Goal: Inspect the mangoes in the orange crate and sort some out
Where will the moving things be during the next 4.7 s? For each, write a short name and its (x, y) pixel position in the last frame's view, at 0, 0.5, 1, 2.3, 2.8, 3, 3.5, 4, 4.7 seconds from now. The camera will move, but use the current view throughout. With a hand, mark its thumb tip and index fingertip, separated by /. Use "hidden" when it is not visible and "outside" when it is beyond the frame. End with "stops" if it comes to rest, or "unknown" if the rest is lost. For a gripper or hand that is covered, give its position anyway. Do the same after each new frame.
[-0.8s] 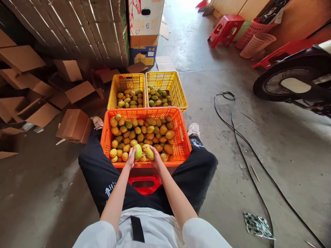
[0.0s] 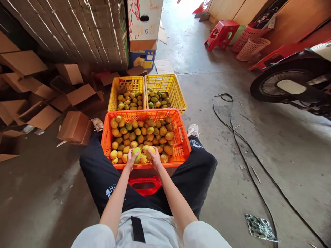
left hand: (139, 151)/(135, 150) (134, 148)/(134, 148) (140, 152)/(135, 151) (131, 147)/(135, 149) (132, 147)/(134, 149) (135, 148)/(134, 149) (131, 148)/(134, 149) stops

